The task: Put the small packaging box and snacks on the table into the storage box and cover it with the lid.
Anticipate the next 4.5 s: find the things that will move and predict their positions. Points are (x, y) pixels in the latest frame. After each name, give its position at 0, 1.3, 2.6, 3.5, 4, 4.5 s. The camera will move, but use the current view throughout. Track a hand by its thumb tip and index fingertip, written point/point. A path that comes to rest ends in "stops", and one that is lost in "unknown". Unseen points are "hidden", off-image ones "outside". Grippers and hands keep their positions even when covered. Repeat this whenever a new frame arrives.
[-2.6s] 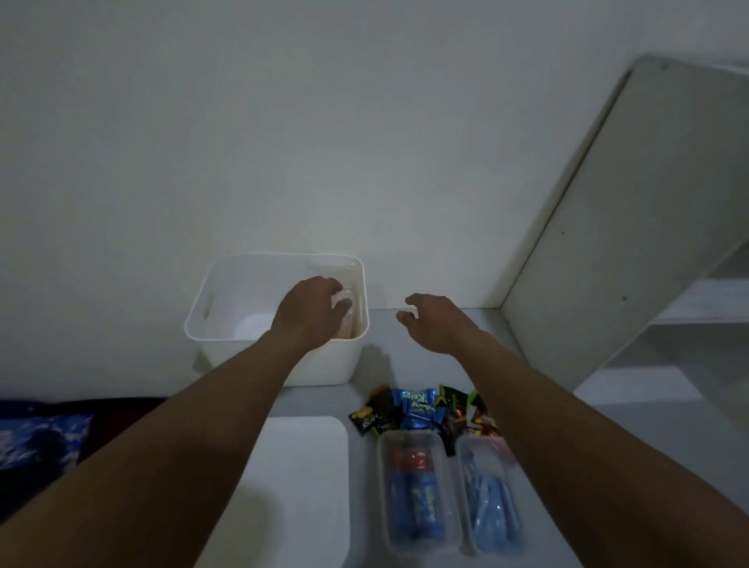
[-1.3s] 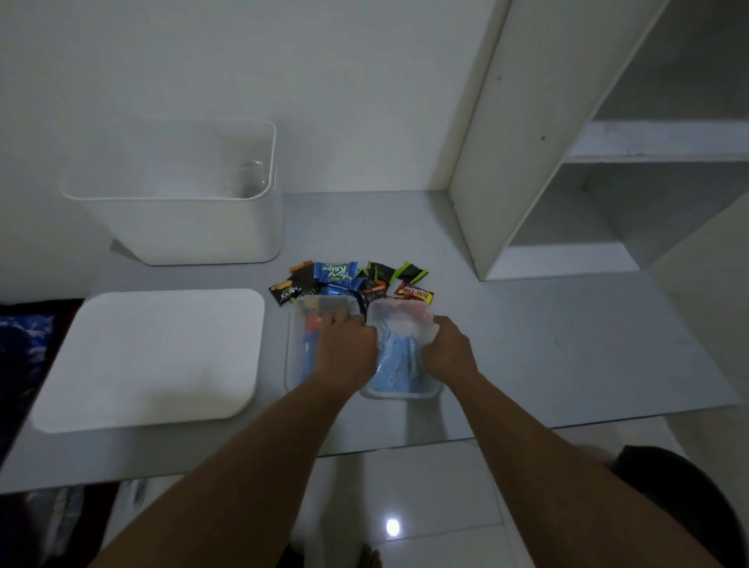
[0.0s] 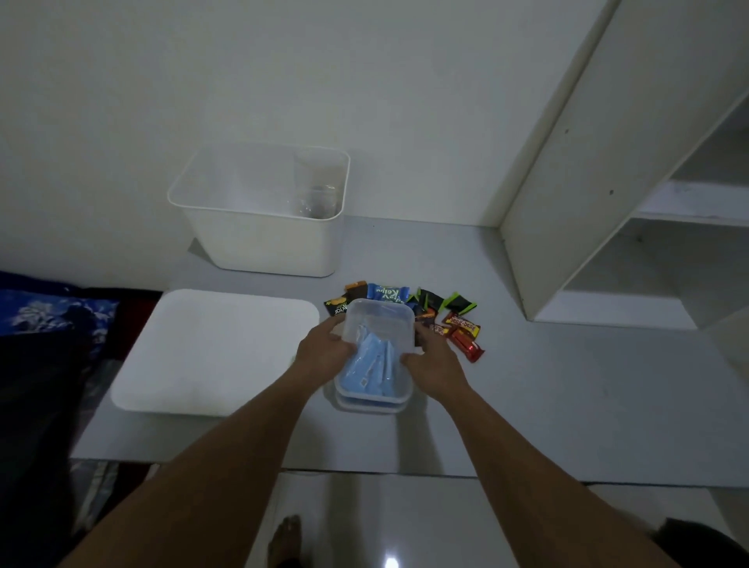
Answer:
clear plastic box with light blue packets: (376, 351) (234, 108) (240, 203) (250, 208) stops
clear plastic box with red and blue packets: (372, 405) (239, 166) (237, 232) hidden hidden hidden
blue wafer and dark snack bunch: (394, 312) (394, 312) (394, 312) (394, 312) (394, 312) (407, 303)
left hand: (355, 349)/(354, 317) (203, 104)/(198, 71) (226, 199)/(225, 180) (320, 196)/(313, 183) (384, 303)/(370, 285) (384, 303)/(378, 294)
right hand: (401, 358)/(400, 328) (267, 103)/(280, 78) (252, 197)/(261, 178) (362, 205)/(378, 201) (405, 305)/(420, 276) (409, 304)/(411, 290)

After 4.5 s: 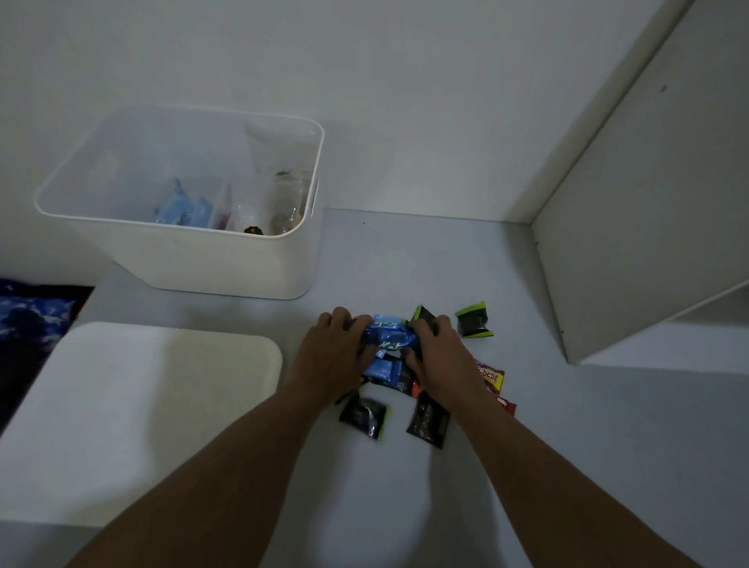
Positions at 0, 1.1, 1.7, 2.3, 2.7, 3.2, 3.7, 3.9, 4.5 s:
blue Kalpa wafer and orange snack bunch: (384, 330) (277, 107) (187, 87) (268, 154) (281, 220) stops
blue wafer and dark snack bunch: (404, 341) (363, 168) (245, 199) (266, 232) stops
light blue snack packet bunch: (382, 370) (382, 370) (382, 370) (382, 370) (382, 370) (382, 370) (386, 341) (385, 342) (374, 303)
black and green snack packet bunch: (468, 320) (468, 320) (468, 320) (468, 320) (468, 320) (468, 320) (426, 328) (430, 322) (430, 311)
left hand: (371, 346)/(364, 327) (247, 113)/(239, 118) (146, 84)/(149, 102) (240, 142)/(240, 170) (239, 189)/(232, 193) (378, 367)/(366, 327) (393, 366)/(378, 344) (387, 360)/(376, 343) (375, 319)/(366, 306)
right hand: (407, 346)/(409, 323) (386, 160)/(390, 154) (232, 177)/(239, 160) (283, 168)/(287, 167) (296, 185)/(327, 177) (412, 346)/(436, 309) (420, 347)/(439, 313) (419, 335)/(441, 304) (432, 315)/(445, 321)

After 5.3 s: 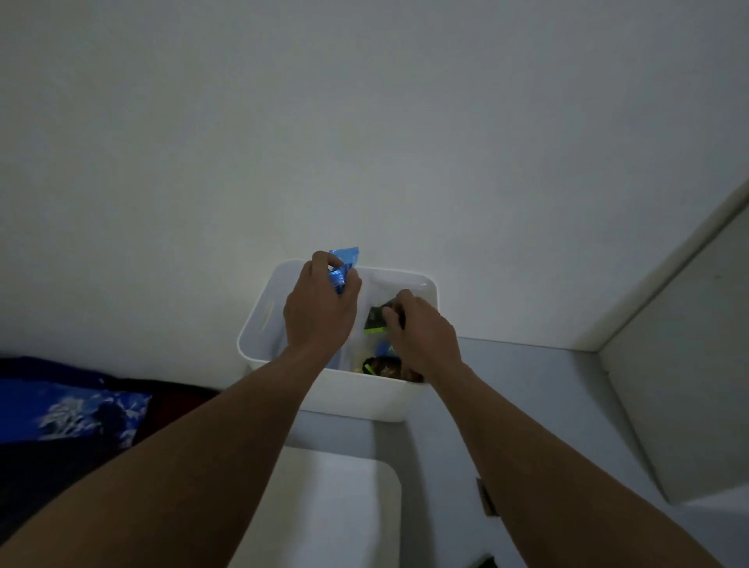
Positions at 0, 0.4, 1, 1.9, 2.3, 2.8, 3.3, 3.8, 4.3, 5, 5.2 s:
white storage box lid: (328, 512) (328, 512) (328, 512) (328, 512) (328, 512) (328, 512) (328, 512) (328, 512) (328, 512) (328, 512) outside
light blue snack packet bunch: (342, 266) (387, 289) (375, 335) (375, 335) (375, 335) (375, 335) (375, 335) (375, 335) (375, 335) hidden hidden
black and green snack packet bunch: (382, 317) (390, 363) (390, 363) (390, 363) (390, 363) (390, 363) hidden hidden hidden hidden hidden
brown and black-green snack bunch: outside outside outside (497, 521) (481, 529) (476, 513) (373, 312) (393, 320) (379, 344) stops
red and dark brown snack bunch: (554, 545) (554, 545) (554, 545) (549, 529) (542, 527) (541, 485) (422, 316) (398, 360) stops
left hand: (350, 269)/(338, 268) (394, 289)/(384, 293) (435, 376)/(422, 372) (521, 543)/(502, 502) (516, 531)/(489, 520) (505, 499)/(479, 498) (382, 283)/(363, 299) (407, 294)/(386, 309) (385, 334)/(366, 335) (230, 525)/(219, 500) (216, 555)/(203, 511)
right hand: (386, 306)/(395, 315) (429, 322)/(431, 322) (468, 362)/(475, 353) (557, 532)/(553, 513) (549, 524)/(549, 514) (538, 473)/(543, 465) (415, 316)/(422, 317) (430, 327)/(435, 316) (428, 354)/(436, 350) (360, 535)/(390, 513) outside/(394, 548)

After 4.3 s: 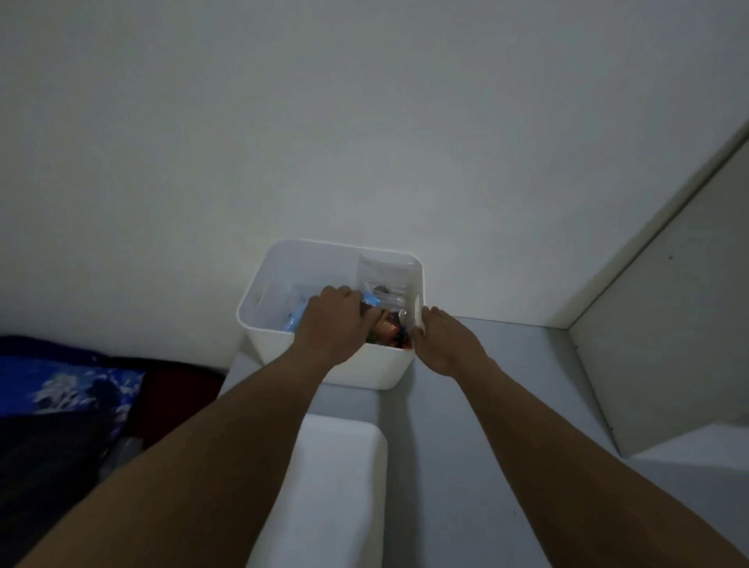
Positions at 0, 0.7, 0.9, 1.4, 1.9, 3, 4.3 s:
white storage box lid: (324, 494) (324, 494) (257, 527) (250, 536) (213, 517) (331, 283) (333, 280)
left hand: (374, 305)/(357, 307) (233, 477)/(221, 457) (220, 505)/(206, 468) (203, 508)/(189, 486) (156, 447)/(161, 402) (278, 282)/(263, 270) (332, 291)/(319, 262)
right hand: (414, 324)/(421, 322) (352, 483)/(378, 465) (346, 522)/(381, 496) (340, 541)/(378, 514) (356, 489)/(383, 463) (400, 299)/(420, 311) (377, 298)/(399, 278)

